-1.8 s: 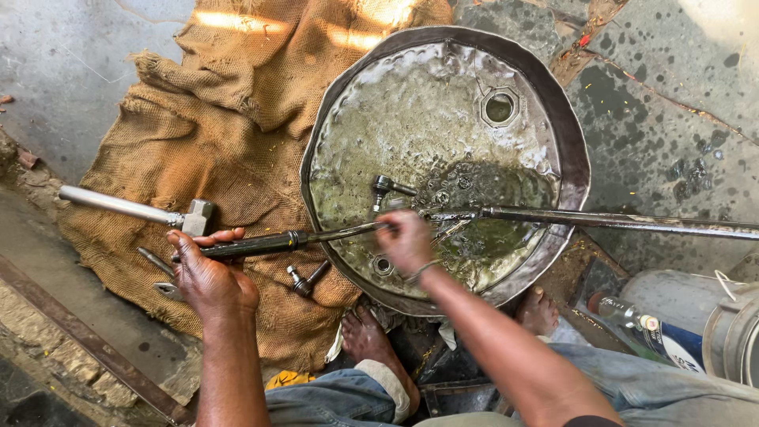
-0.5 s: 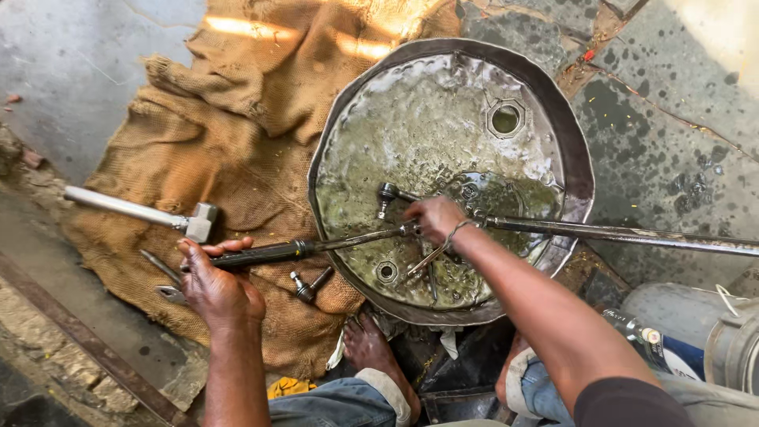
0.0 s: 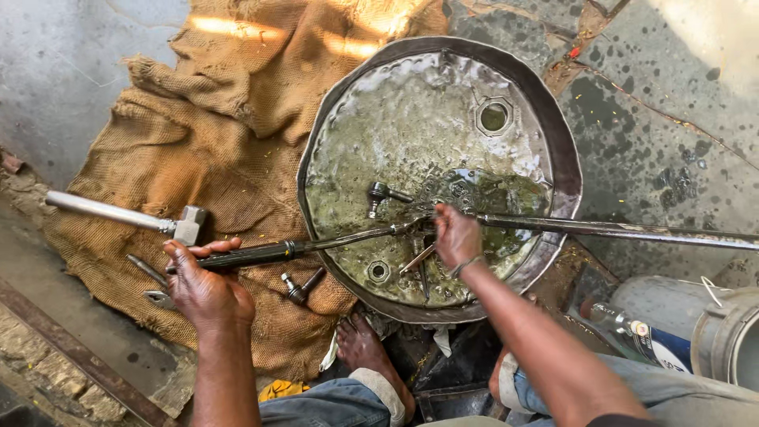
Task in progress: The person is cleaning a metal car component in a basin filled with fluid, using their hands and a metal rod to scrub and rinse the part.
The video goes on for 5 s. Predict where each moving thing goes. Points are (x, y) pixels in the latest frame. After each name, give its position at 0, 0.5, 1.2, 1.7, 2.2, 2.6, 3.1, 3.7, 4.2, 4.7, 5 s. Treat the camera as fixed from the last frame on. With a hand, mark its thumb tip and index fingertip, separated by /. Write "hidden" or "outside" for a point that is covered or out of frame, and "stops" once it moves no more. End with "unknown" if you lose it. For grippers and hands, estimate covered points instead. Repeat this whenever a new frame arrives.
small dark oily rag: (422, 218) (425, 230) (480, 248) (461, 217) (439, 219) (451, 222) (465, 225) (472, 242) (438, 222) (416, 226) (449, 231)
left hand: (164, 251)/(197, 251) (165, 248)/(198, 248) (168, 245)/(199, 245) (163, 245)/(197, 245) (158, 245)/(193, 248) (163, 239)/(194, 240) (161, 246)/(191, 245) stops
right hand: (439, 218)/(436, 214) (427, 236)/(425, 221) (501, 254)/(503, 243) (467, 235)/(460, 214) (456, 220)/(438, 204) (459, 234)/(438, 216) (474, 236)/(476, 224) (471, 250)/(475, 233) (428, 236)/(429, 222) (412, 221)/(416, 225) (386, 229)/(392, 224)

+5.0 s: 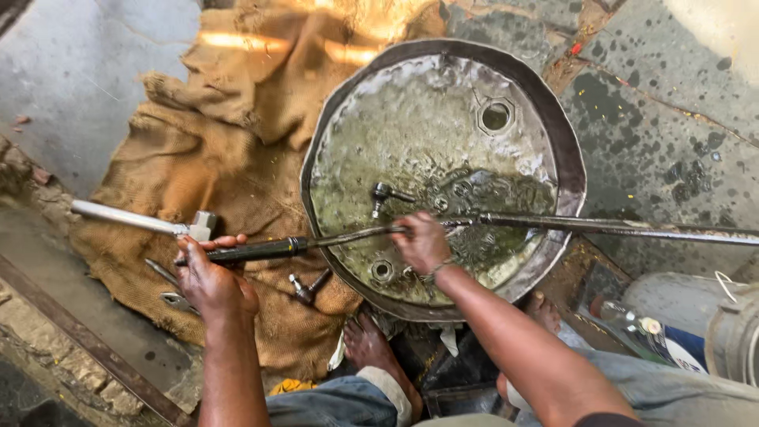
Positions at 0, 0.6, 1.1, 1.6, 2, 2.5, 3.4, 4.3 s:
long jointed metal steering shaft: (451, 222) (451, 220) (444, 207) (449, 164) (461, 203) (459, 235) (435, 242) (444, 244)
small dark oily rag: (457, 232) (517, 239) (508, 222) (521, 173) (529, 203) (535, 202) (497, 223) (425, 259)
left hand: (180, 246)/(203, 246) (157, 262)/(196, 251) (146, 325)/(183, 309) (151, 324)/(166, 321) (57, 330)/(99, 342) outside/(61, 348) (139, 331)/(172, 317) (166, 310)/(194, 303)
right hand: (393, 231)/(399, 226) (523, 222)/(526, 219) (538, 201)/(528, 202) (554, 156)/(542, 156) (562, 182)/(553, 184) (563, 182)/(558, 187) (524, 192)/(515, 191) (438, 248)/(418, 240)

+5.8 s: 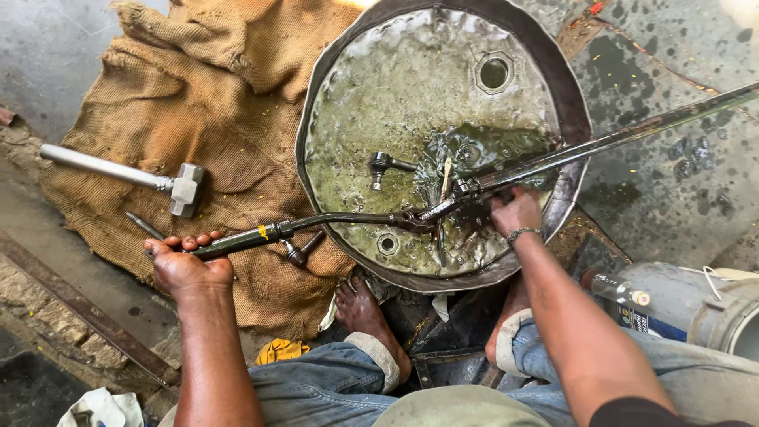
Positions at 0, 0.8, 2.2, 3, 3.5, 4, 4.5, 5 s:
long jointed metal steering shaft: (441, 209) (437, 212) (431, 213) (448, 215) (440, 194) (432, 189) (425, 185) (427, 182)
small dark oily rag: (503, 196) (432, 226) (483, 204) (487, 198) (468, 183) (478, 186) (452, 182) (443, 184)
left hand: (142, 251)/(172, 243) (149, 248)/(179, 243) (150, 225)/(163, 218) (143, 201)/(182, 205) (267, 210)/(267, 208) (167, 253)/(179, 247) (148, 250)/(156, 246) (155, 248)/(167, 246)
right hand: (493, 202)/(506, 199) (440, 214)/(450, 212) (484, 214)/(485, 207) (495, 165)/(491, 173) (482, 156)/(476, 163) (478, 166)/(504, 169) (466, 181)/(470, 182) (462, 180)/(466, 184)

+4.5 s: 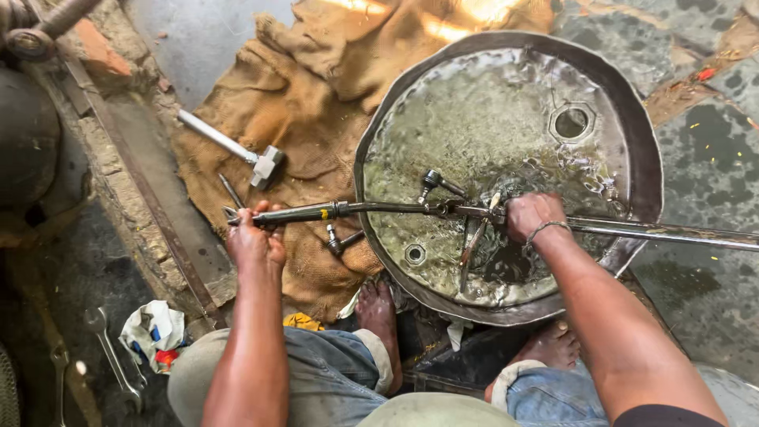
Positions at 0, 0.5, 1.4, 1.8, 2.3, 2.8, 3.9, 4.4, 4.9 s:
long jointed metal steering shaft: (472, 211) (474, 208) (471, 205) (481, 202) (475, 211) (482, 202) (480, 217) (493, 199) (487, 211)
small dark oily rag: (502, 217) (493, 218) (493, 219) (493, 221) (497, 225) (496, 225) (514, 245) (509, 235) (497, 241)
left hand: (235, 205)/(241, 204) (242, 202)/(251, 204) (235, 207)/(249, 205) (316, 223)/(316, 224) (244, 224)/(255, 221) (277, 198)/(294, 200) (250, 235)/(268, 227) (203, 212)/(234, 199) (211, 210)/(237, 201)
right hand: (516, 219)/(520, 222) (512, 218)/(516, 223) (505, 224)/(507, 217) (511, 217)/(510, 221) (513, 222)/(511, 218) (509, 225)/(510, 219) (503, 269)/(508, 240) (507, 261)/(501, 241) (506, 233)/(507, 232)

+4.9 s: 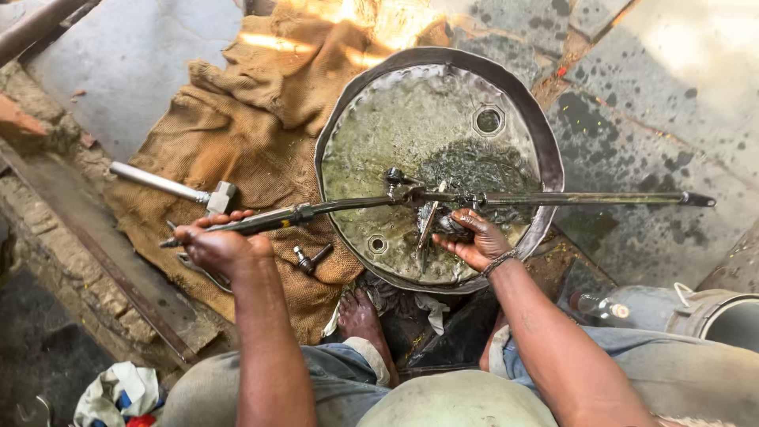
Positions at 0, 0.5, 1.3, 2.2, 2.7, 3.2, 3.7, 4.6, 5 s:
long jointed metal steering shaft: (441, 197) (393, 215) (367, 226) (432, 212) (471, 205) (436, 237) (443, 209) (427, 230) (424, 226)
small dark oily rag: (453, 225) (420, 212) (409, 220) (449, 226) (507, 224) (451, 236) (464, 225) (441, 233) (440, 233)
left hand: (175, 235)/(203, 223) (168, 222)/(189, 221) (152, 231)/(178, 226) (222, 246)/(239, 244) (259, 216)/(282, 212) (303, 232)/(298, 224) (254, 231)/(268, 232) (294, 220)/(323, 243) (229, 225)/(265, 246)
right hand: (459, 217)/(460, 216) (416, 194)/(411, 194) (405, 190)/(404, 203) (460, 196)/(458, 203) (530, 181)/(518, 190) (454, 205)/(450, 210) (472, 190)/(467, 199) (444, 209)/(445, 209) (444, 207)/(443, 213)

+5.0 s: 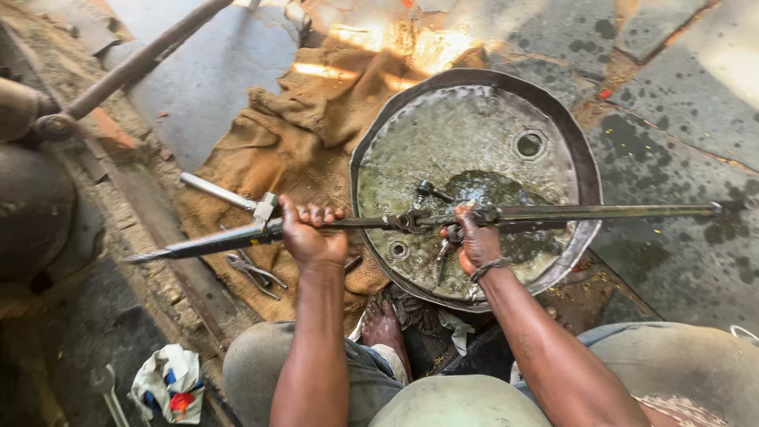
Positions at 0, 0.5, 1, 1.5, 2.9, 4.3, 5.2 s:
left hand: (278, 200)/(303, 219) (376, 198)/(383, 216) (329, 195)/(344, 208) (276, 205)/(297, 217) (275, 223)/(292, 228) (286, 211)/(304, 225) (283, 215)/(301, 225)

